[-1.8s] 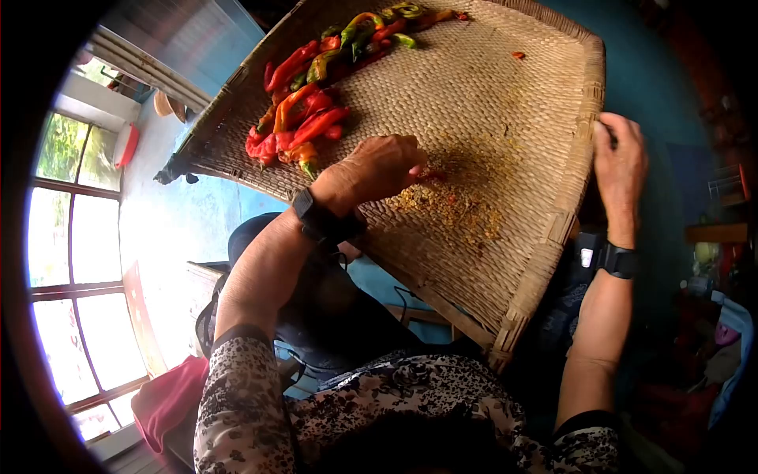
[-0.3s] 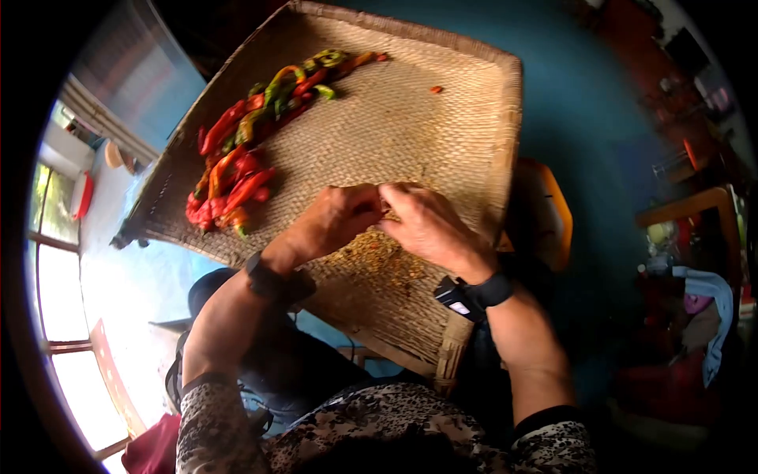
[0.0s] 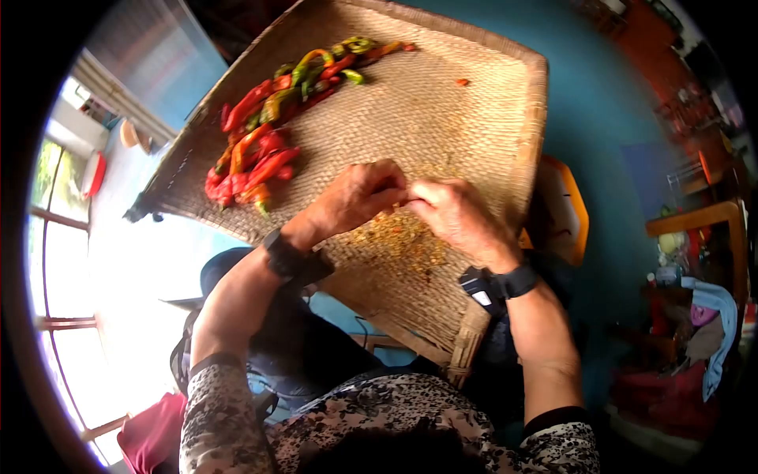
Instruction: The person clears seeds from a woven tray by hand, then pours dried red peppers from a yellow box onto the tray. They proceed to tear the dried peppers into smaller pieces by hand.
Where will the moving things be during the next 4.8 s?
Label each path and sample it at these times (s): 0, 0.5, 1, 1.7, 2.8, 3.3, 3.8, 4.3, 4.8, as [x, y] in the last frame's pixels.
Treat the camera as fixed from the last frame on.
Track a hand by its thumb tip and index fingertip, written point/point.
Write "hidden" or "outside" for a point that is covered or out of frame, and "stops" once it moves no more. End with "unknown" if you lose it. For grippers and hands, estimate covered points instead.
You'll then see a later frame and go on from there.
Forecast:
yellow cardboard gift box: [559, 211] [559, 211] [554, 212] [607, 192] [369, 124] [356, 132] [385, 98] [352, 89] [272, 63]
heap of dried red peppers: hidden hidden [537, 215] hidden [403, 119] [396, 131] [392, 184] [398, 185] [392, 181]
left hand: [403, 191]/[400, 188] [374, 210]/[376, 206] [379, 208]/[372, 203] [381, 209]/[371, 203] [353, 137]/[393, 116] [369, 130]/[393, 127] [342, 112]/[362, 95] [337, 108]/[355, 100] [317, 103]/[335, 82]
right hand: [411, 200]/[421, 197] [558, 150]/[565, 141] [514, 241]/[528, 237] [629, 185]/[632, 176] [368, 240]/[361, 235] [578, 223]/[568, 222] [577, 160]/[594, 136] [612, 71]/[583, 49] unknown

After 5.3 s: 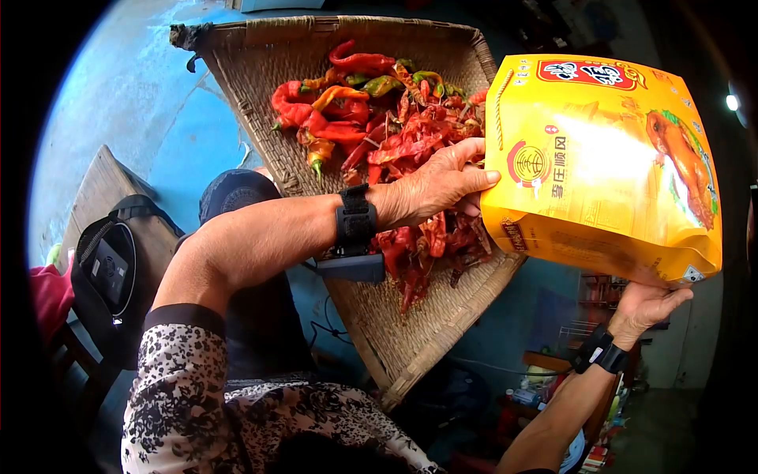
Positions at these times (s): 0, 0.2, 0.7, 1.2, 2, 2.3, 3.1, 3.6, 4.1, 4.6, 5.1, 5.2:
yellow cardboard gift box: [598, 169] [593, 176] [552, 235] [567, 259] [558, 293] [538, 310] [496, 311] [492, 315] [494, 307] [488, 306] stops
left hand: [501, 170]/[503, 154] [501, 170]/[503, 154] [502, 240]/[501, 231] [498, 292]/[502, 272] [448, 292]/[467, 286] [424, 294]/[435, 290] [409, 291]/[422, 290] [410, 293]/[419, 291] stops
right hand: [691, 292]/[691, 259] [677, 303]/[677, 267] [585, 329]/[586, 321] [506, 304]/[514, 275] [540, 345]/[560, 350] [548, 347]/[550, 359] [489, 337]/[489, 342] [485, 341]/[486, 342] [468, 305]/[470, 306] [454, 321]/[454, 320] [459, 327]/[458, 318] [461, 329]/[459, 321]

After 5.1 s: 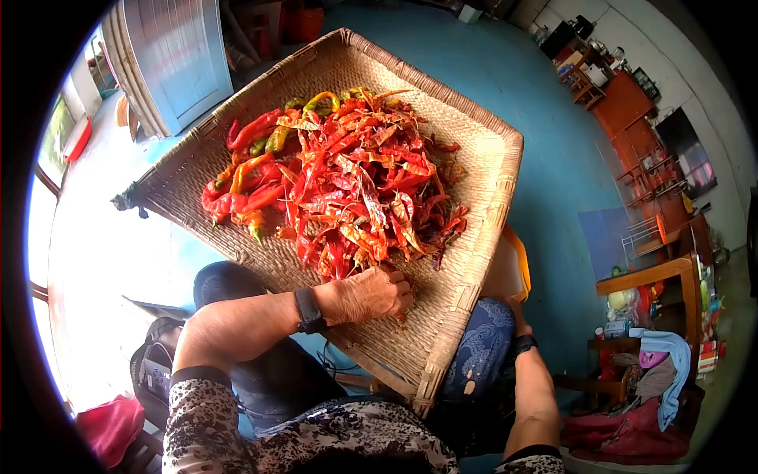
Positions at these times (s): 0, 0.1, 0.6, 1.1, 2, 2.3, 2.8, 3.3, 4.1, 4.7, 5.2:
heap of dried red peppers: [367, 184] [367, 184] [367, 184] [367, 184] [367, 184] [367, 184] [376, 187] [377, 192] [386, 202] [384, 193] [384, 193]
thin dried red pepper with pale stem: hidden hidden hidden [401, 202] [531, 195] hidden hidden hidden hidden hidden hidden
dried red pepper: hidden hidden hidden hidden [400, 188] [400, 188] [456, 174] hidden hidden hidden hidden
dried red pepper: hidden hidden hidden hidden hidden hidden hidden hidden [465, 192] [546, 206] hidden
left hand: [390, 299]/[398, 292] [390, 300]/[397, 294] [391, 304]/[397, 299] [402, 274]/[405, 263] [385, 171]/[391, 161] [381, 171]/[384, 164] [380, 166]/[375, 146] [390, 178]/[379, 155] [397, 197]/[402, 170] [374, 183]/[371, 173] [399, 220]/[396, 202]
right hand: [491, 301]/[486, 292] [494, 302]/[489, 294] [538, 252]/[537, 246] [403, 206]/[409, 203] [542, 188]/[541, 178] [531, 207]/[537, 204] [464, 190]/[467, 179] [526, 213]/[532, 203] [453, 192]/[454, 181] [536, 206]/[538, 214] [406, 225]/[405, 200]

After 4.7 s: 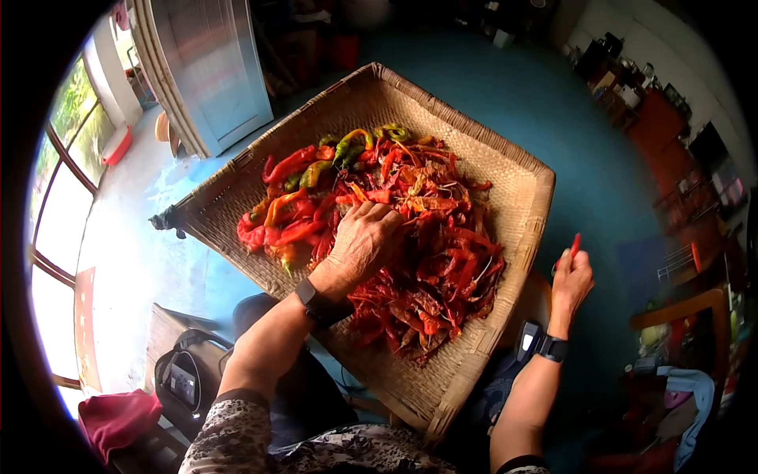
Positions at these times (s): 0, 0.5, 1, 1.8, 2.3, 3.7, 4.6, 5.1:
slender dried red pepper: hidden [432, 246] [558, 229] hidden hidden hidden hidden hidden
dried orange-red pepper: hidden hidden hidden [444, 259] [428, 229] [459, 264] hidden hidden
left hand: [400, 227]/[397, 217] [423, 264]/[421, 246] [440, 321]/[454, 278] [419, 253]/[419, 234] [414, 243]/[417, 215] [438, 278]/[433, 272] [435, 265]/[429, 256] [424, 275]/[430, 256]
right hand: [564, 248]/[567, 255] [429, 270]/[428, 247] [563, 239]/[564, 240] [451, 263]/[447, 252] [461, 269]/[466, 261] [436, 273]/[438, 264] [478, 265]/[485, 237] [488, 252]/[479, 253]

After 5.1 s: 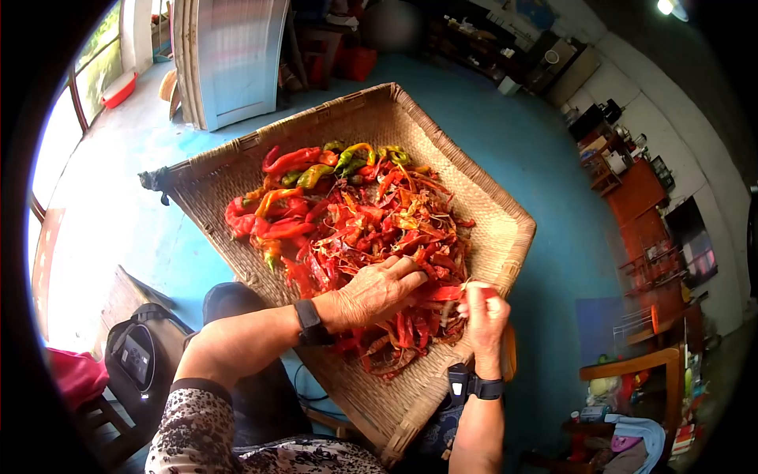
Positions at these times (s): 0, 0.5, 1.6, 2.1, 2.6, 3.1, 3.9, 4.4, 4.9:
dried red pepper with long stem: hidden hidden hidden [422, 277] [534, 299] hidden hidden hidden hidden
left hand: [409, 296]/[418, 279] [398, 287]/[407, 277] [399, 324]/[416, 309] [414, 282]/[414, 273] [393, 278]/[409, 253] [397, 269]/[403, 262] [412, 330]/[423, 314] [409, 313]/[413, 305] [416, 292]/[420, 281]
right hand: [472, 284]/[462, 284] [523, 337]/[530, 340] [534, 323]/[539, 324] [418, 299]/[427, 272] [538, 298]/[541, 291] [509, 298]/[521, 283] [571, 314]/[570, 313] [466, 288]/[475, 273] [425, 287]/[430, 281]

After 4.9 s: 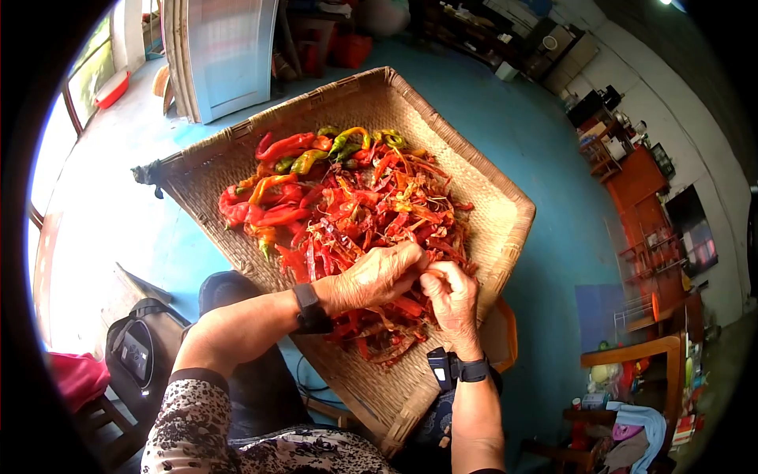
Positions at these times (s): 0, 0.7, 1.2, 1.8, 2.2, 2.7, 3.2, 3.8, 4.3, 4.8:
curved dried red pepper: hidden hidden hidden [481, 276] [540, 318] hidden hidden hidden hidden hidden
broad dried red pepper: hidden hidden hidden hidden [410, 252] [428, 260] [434, 258] hidden hidden hidden
left hand: [413, 276]/[417, 265] [397, 296]/[400, 290] [394, 281]/[396, 274] [405, 296]/[406, 279] [403, 278]/[398, 270] [415, 257]/[409, 260] [415, 240]/[412, 260] [423, 277]/[426, 275] [300, 129]/[308, 133] [379, 279]/[399, 256]
right hand: [422, 271]/[428, 265] [538, 305]/[552, 297] [442, 273]/[443, 258] [506, 266]/[506, 263] [560, 308]/[562, 304] [434, 277]/[445, 250] [448, 261]/[455, 251] [424, 265]/[427, 268] [424, 269]/[422, 267] [415, 283]/[415, 271]

